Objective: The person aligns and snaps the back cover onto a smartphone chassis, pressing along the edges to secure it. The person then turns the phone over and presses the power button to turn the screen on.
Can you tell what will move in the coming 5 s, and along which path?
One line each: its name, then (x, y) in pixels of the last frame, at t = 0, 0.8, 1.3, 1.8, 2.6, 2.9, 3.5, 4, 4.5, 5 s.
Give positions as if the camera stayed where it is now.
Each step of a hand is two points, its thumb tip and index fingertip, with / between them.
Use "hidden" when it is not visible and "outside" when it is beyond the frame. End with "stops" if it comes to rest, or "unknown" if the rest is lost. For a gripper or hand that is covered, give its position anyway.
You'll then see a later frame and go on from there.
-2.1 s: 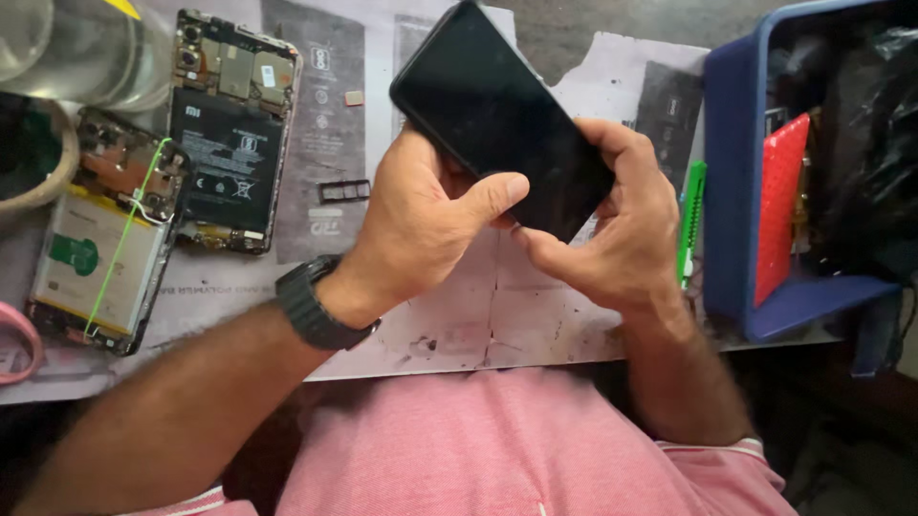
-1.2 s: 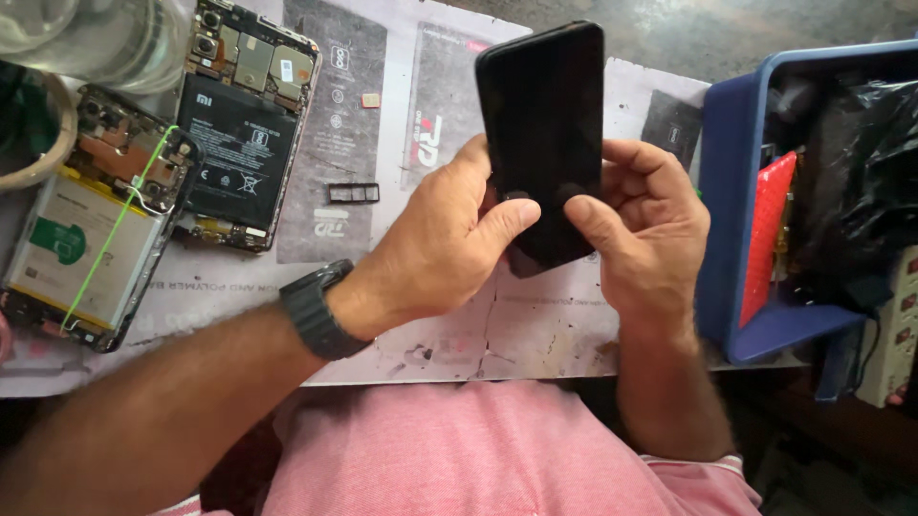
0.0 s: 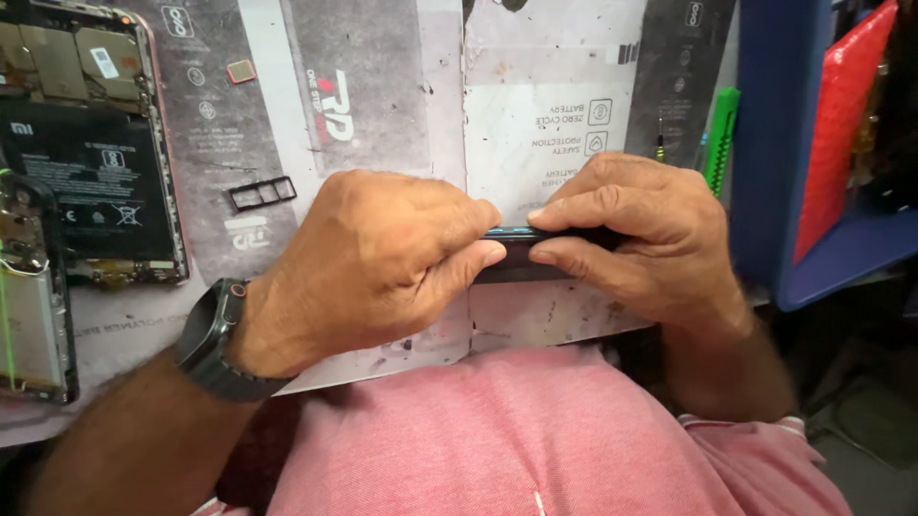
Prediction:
dark gray phone back cover: (516, 231) (518, 229) (524, 248) (511, 229) (504, 224) (504, 227) (510, 226) (501, 230) (496, 231) (512, 211)
left hand: (498, 257)/(497, 227) (485, 254)/(485, 224) (502, 269)/(494, 238) (497, 253)/(491, 221) (493, 247)/(485, 217) (496, 247)/(488, 224) (493, 250)/(484, 224) (497, 249)/(485, 230) (491, 252)/(483, 228) (488, 238)/(480, 207)
right hand: (531, 253)/(542, 216) (572, 249)/(576, 209) (575, 254)/(585, 228) (540, 245)/(532, 226) (543, 244)/(532, 213) (539, 244)/(529, 217) (546, 241)/(542, 211) (545, 245)/(521, 229) (542, 249)/(518, 229) (537, 247)/(572, 169)

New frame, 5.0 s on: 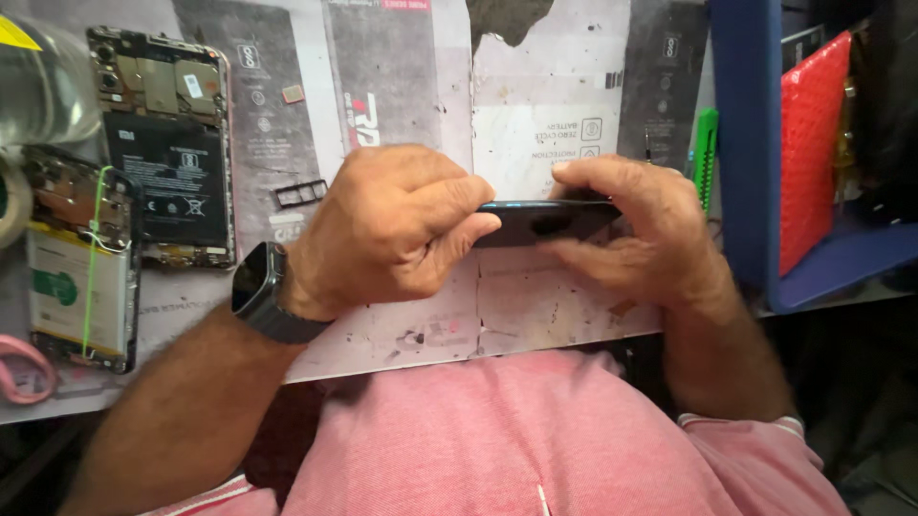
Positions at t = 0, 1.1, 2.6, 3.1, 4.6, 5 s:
black smartphone chassis with white battery: (516, 226) (503, 227) (542, 175) (566, 237) (572, 200) (577, 200)
dark gray phone back cover: (514, 204) (501, 178) (530, 138) hidden (558, 193) (559, 189)
left hand: (492, 224)/(485, 195) (484, 197)/(476, 187) (493, 201)/(491, 168) (533, 211)/(602, 210) (591, 268)/(554, 162) (584, 263)/(583, 155)
right hand: (540, 242)/(565, 167) (527, 255)/(550, 157) (580, 206)/(663, 49) (601, 174)/(636, 82) (591, 165)/(629, 32) (593, 170)/(622, 52)

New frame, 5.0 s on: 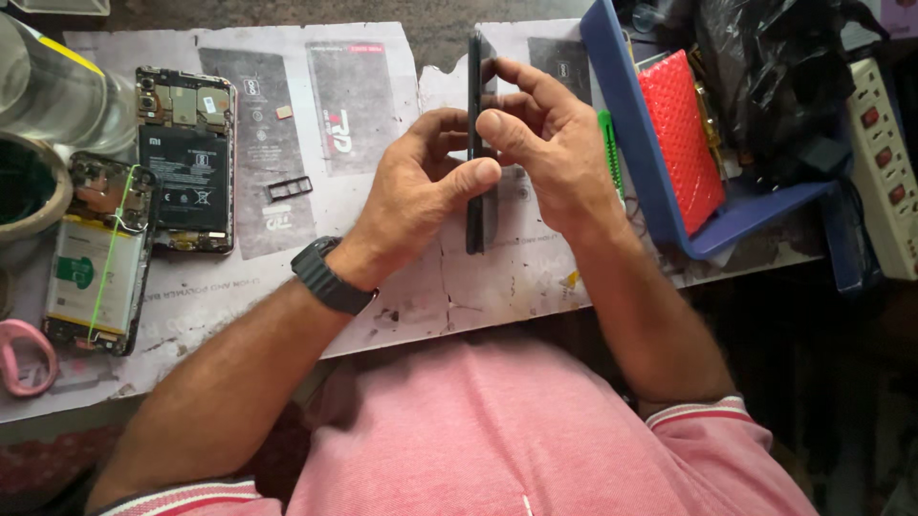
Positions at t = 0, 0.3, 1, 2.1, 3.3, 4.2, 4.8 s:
black smartphone chassis with white battery: (485, 146) (482, 147) (515, 146) (484, 176) (469, 181) stops
dark gray phone back cover: (472, 143) (472, 144) (461, 132) (411, 97) (345, 98) (319, 104) (314, 103)
left hand: (490, 168)/(484, 123) (488, 170)/(483, 121) (482, 158)/(468, 115) (392, 128)/(402, 83) (217, 26)/outside (151, 75)/(306, 53) (143, 37)/outside
right hand: (488, 121)/(494, 63) (487, 126)/(491, 57) (546, 127)/(524, 56) (481, 154)/(505, 99) (440, 194)/(434, 185) (418, 217)/(441, 130) (429, 208)/(444, 162)

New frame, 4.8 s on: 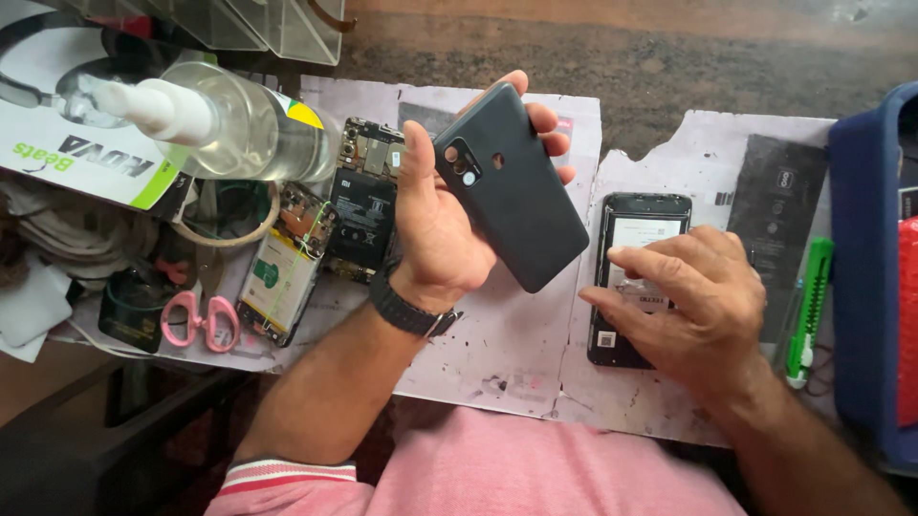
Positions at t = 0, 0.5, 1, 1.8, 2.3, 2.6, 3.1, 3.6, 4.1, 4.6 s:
dark gray phone back cover: (511, 186) (510, 187) (511, 188) (508, 184) (565, 207) (569, 208) (572, 205) (596, 202) (592, 218) (591, 225)
left hand: (397, 125)/(517, 90) (401, 125)/(519, 92) (403, 123)/(521, 90) (397, 116)/(516, 84) (436, 153)/(503, 109) (471, 159)/(508, 115) (498, 149)/(511, 118) (551, 168)/(544, 136) (558, 169)/(566, 155) (558, 172)/(565, 160)
right hand: (587, 294)/(619, 258) (621, 260)/(645, 241) (628, 256)/(654, 238) (631, 250)/(659, 231) (605, 254)/(624, 236) (606, 259)/(626, 237) (609, 256)/(629, 234) (655, 230)/(651, 209) (665, 229)/(654, 241) (670, 229)/(661, 244)

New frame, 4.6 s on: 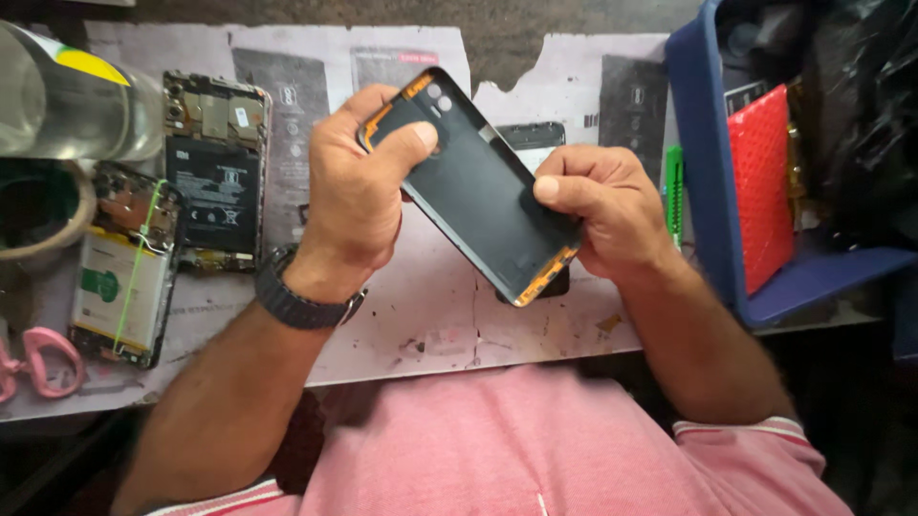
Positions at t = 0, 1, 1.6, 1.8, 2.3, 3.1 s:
dark gray phone back cover: (472, 186) (440, 156) (445, 159) (446, 167) (458, 180) (465, 184)
left hand: (428, 133)/(433, 119) (394, 118)/(390, 96) (388, 114)/(391, 95) (385, 119)/(388, 88) (408, 129)/(410, 110) (345, 105)/(409, 114)
right hand: (546, 180)/(540, 196) (563, 200)/(524, 175) (567, 201)/(532, 177) (564, 206)/(530, 183) (550, 225)/(528, 191) (547, 208)/(529, 190)

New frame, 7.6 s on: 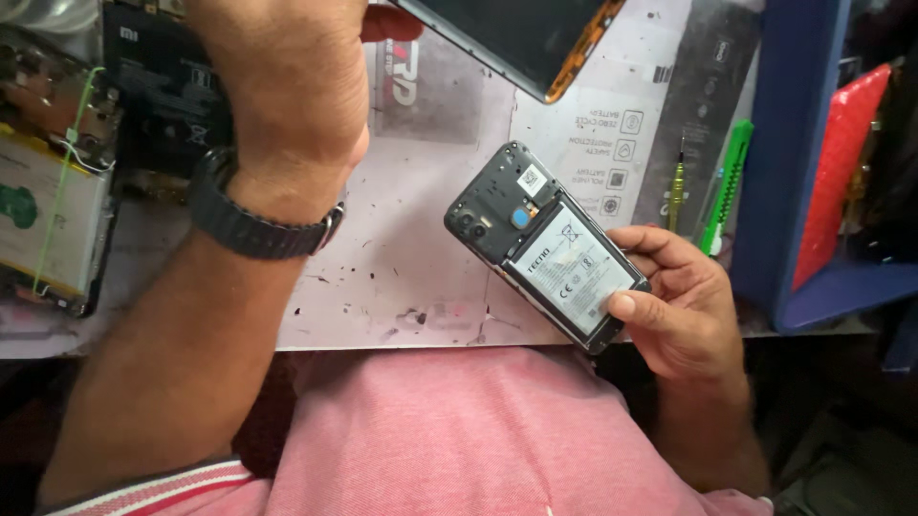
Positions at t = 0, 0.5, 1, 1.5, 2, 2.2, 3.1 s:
black smartphone chassis with white battery: (546, 247) (610, 208) (657, 149) (610, 137) (555, 117) (549, 96) (584, 95)
dark gray phone back cover: hidden (547, 80) (542, 186) (551, 268) stops
right hand: (621, 300)/(613, 237) (682, 284)/(686, 208) (693, 242)/(718, 168) (643, 224)/(653, 153) (582, 236)/(601, 164) (629, 206)/(685, 167) (625, 238)/(722, 185)

